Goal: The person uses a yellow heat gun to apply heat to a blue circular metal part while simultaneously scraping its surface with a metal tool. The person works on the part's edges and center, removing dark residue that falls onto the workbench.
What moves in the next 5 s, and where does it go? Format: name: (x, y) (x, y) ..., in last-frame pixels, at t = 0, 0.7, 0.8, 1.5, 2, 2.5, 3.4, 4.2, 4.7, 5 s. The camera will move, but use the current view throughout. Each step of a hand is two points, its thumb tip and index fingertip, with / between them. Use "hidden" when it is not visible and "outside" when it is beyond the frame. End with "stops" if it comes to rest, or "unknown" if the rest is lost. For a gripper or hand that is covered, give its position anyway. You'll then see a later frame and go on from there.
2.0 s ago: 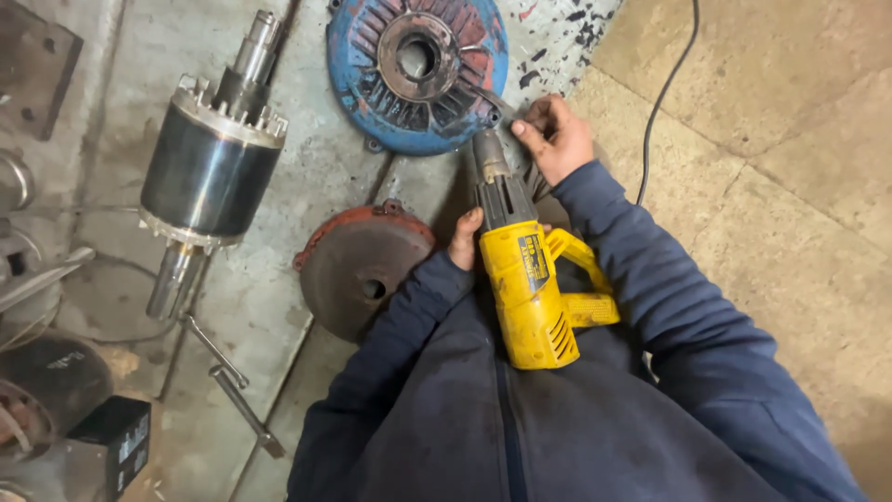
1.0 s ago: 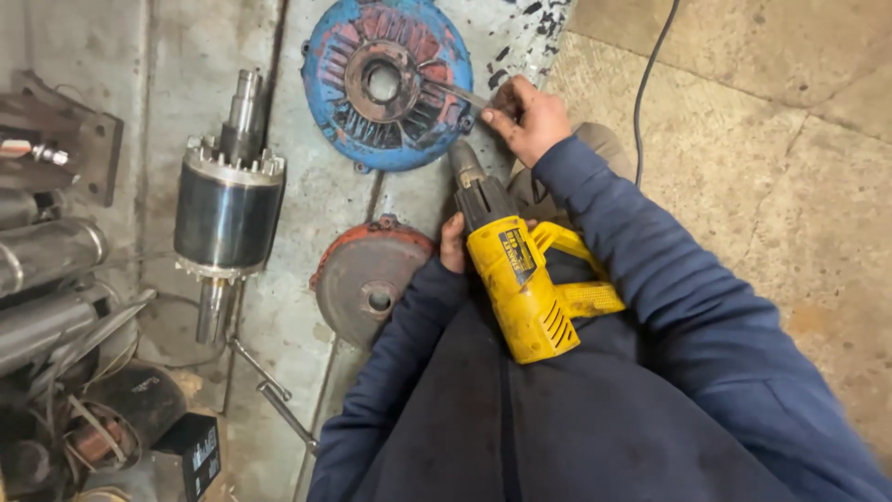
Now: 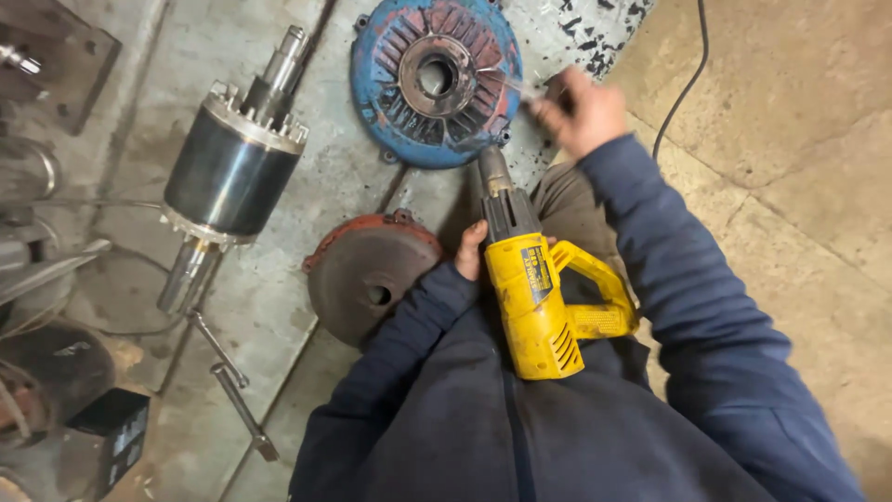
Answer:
yellow heat gun: (524, 276) (526, 264) (527, 263) (515, 270) (503, 254) (503, 258) (506, 258) (504, 258) (497, 272) (497, 270)
metal scraping knife: (527, 92) (530, 93) (509, 123) (521, 109) (469, 128) (453, 142) (447, 148) (455, 140) (489, 154) (500, 146)
left hand: (474, 219)/(541, 231) (472, 206)/(541, 215) (474, 204)/(537, 209) (457, 211)/(520, 191) (446, 200)/(519, 203) (447, 205)/(512, 194) (447, 207)/(517, 205) (450, 207)/(510, 206) (441, 221)/(513, 223) (436, 215)/(512, 217)
right hand: (533, 102)/(557, 93) (546, 117)/(551, 94) (546, 147)/(524, 119) (546, 131)/(546, 114) (497, 140)/(489, 124) (486, 163)/(465, 145) (472, 171)/(459, 156) (477, 167)/(465, 147) (502, 181)/(502, 173) (507, 173)/(519, 154)

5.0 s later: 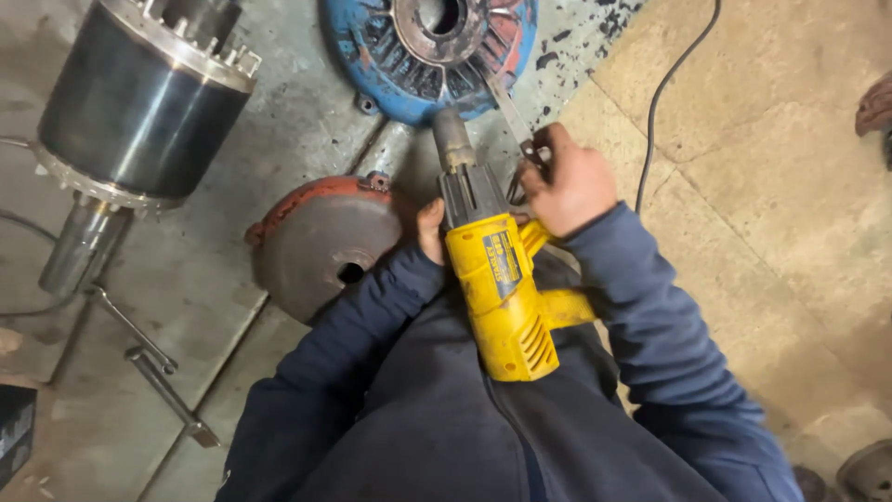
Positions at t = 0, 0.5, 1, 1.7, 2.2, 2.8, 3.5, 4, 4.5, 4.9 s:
yellow heat gun: (491, 264) (495, 256) (508, 254) (516, 255) (523, 261) (517, 256) (519, 254) (518, 264) (507, 259) (495, 246)
metal scraping knife: (520, 134) (520, 129) (517, 124) (560, 125) (528, 125) (548, 121) (574, 105) (558, 126) (496, 98) (483, 95)
left hand: (429, 198)/(506, 206) (438, 197)/(503, 204) (465, 199)/(507, 197) (461, 198)/(532, 209) (481, 197)/(529, 200) (465, 197)/(525, 198) (466, 198)/(527, 201) (472, 200)/(533, 203) (454, 184)/(534, 209) (442, 170)/(535, 198)
right hand: (524, 167)/(538, 146) (523, 161)/(531, 132) (517, 159)/(525, 132) (568, 159)/(573, 123) (535, 159)/(537, 133) (561, 154)/(554, 131) (581, 143)/(563, 126) (568, 158)/(572, 133) (525, 122)/(505, 88) (517, 119)/(501, 90)

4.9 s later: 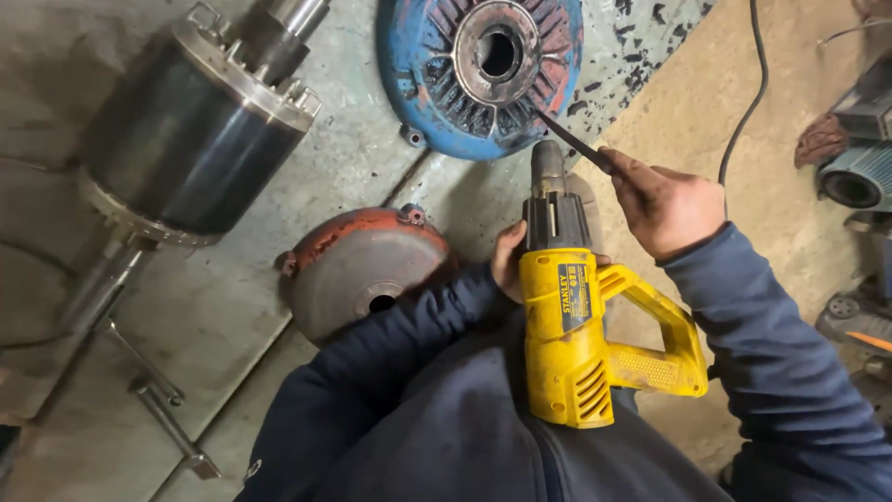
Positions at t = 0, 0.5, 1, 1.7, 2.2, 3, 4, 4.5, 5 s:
left hand: (515, 212)/(603, 250) (521, 213)/(588, 221) stops

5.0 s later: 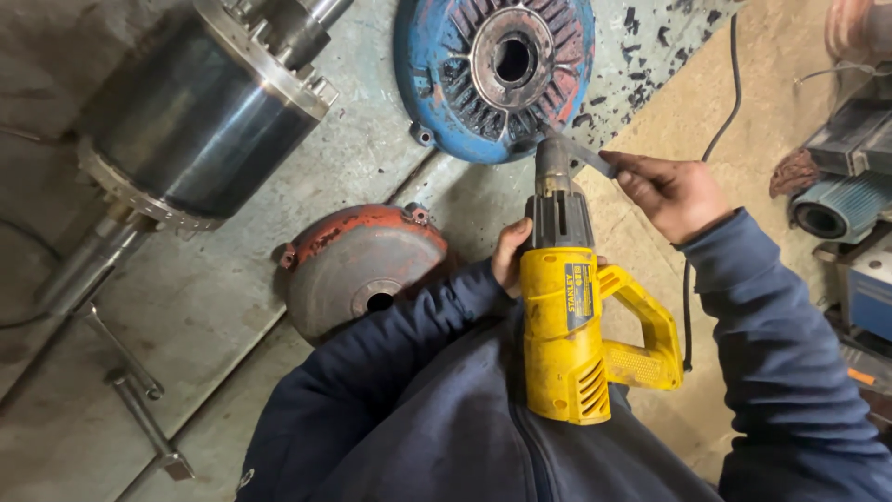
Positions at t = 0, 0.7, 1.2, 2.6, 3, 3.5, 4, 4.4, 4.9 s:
metal scraping knife: (592, 159) (575, 153) (588, 159) (572, 145) (576, 142) (580, 127) (578, 123) (577, 119) (566, 130)
right hand: (620, 181)/(608, 158) (599, 166)/(580, 153) (607, 185)/(603, 160) (596, 172)/(588, 139) (599, 164)/(591, 136) (627, 163)/(595, 130) (625, 154)/(595, 126) (615, 138)/(610, 112) (617, 145)/(606, 123)

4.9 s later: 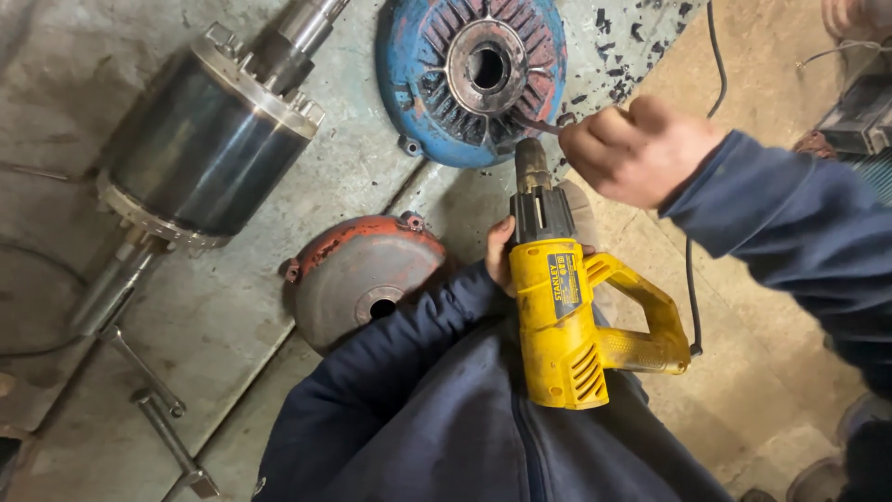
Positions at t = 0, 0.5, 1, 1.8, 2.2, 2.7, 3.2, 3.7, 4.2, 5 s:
metal scraping knife: (549, 128) (544, 127) (617, 126) (575, 153) (571, 154) (558, 163) (566, 149) (567, 147) (575, 143) (566, 157)
left hand: (500, 212)/(580, 229) (501, 218)/(579, 246) (499, 218)/(578, 250) (496, 214)/(575, 250) (495, 213)/(580, 249) (499, 215)/(575, 249) (498, 214)/(575, 248) (495, 213)/(575, 247) (492, 211)/(575, 247) (496, 216)/(562, 240)
right hand: (601, 138)/(587, 118) (599, 124)/(597, 110) (642, 143)/(643, 119) (596, 179)/(591, 153) (598, 178)/(594, 160) (579, 183)/(574, 164) (588, 182)/(584, 151) (587, 169)/(587, 147) (602, 171)/(594, 140) (589, 188)/(586, 145)

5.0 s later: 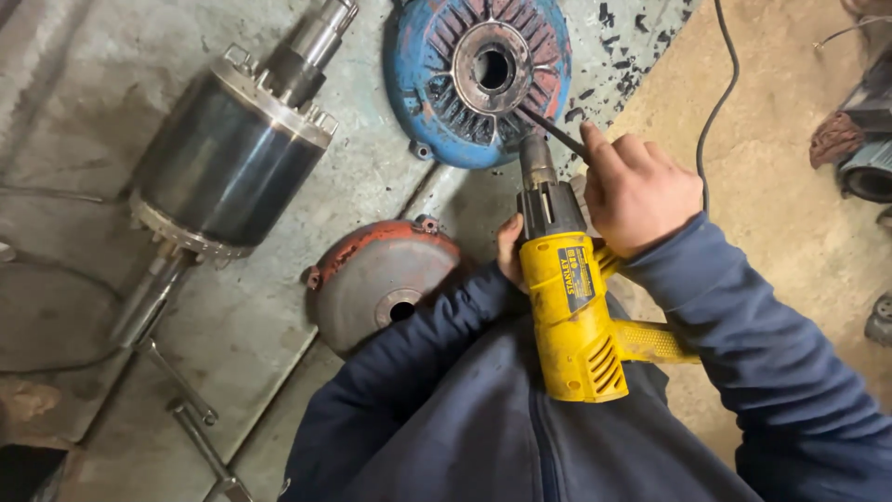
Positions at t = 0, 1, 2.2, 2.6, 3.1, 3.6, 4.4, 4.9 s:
yellow heat gun: (564, 279) (554, 266) (558, 272) (558, 270) (570, 274) (533, 271) (474, 279) (534, 296)
metal scraping knife: (567, 141) (569, 156) (575, 148) (572, 142) (573, 148) (595, 106) (617, 155) (560, 183)
left hand: (509, 211)/(579, 229) (507, 196)/(569, 216) (516, 200)/(571, 206) (515, 198)/(571, 204) (534, 203)/(574, 205) (490, 200)/(562, 231) (431, 216)/(486, 212) (482, 254)/(528, 224)
right hand: (594, 168)/(585, 126) (584, 189)/(588, 172) (594, 166)/(597, 155) (597, 160)/(606, 155) (597, 163)/(594, 149) (635, 134)/(614, 116) (643, 160)/(621, 146) (608, 198)/(571, 178)

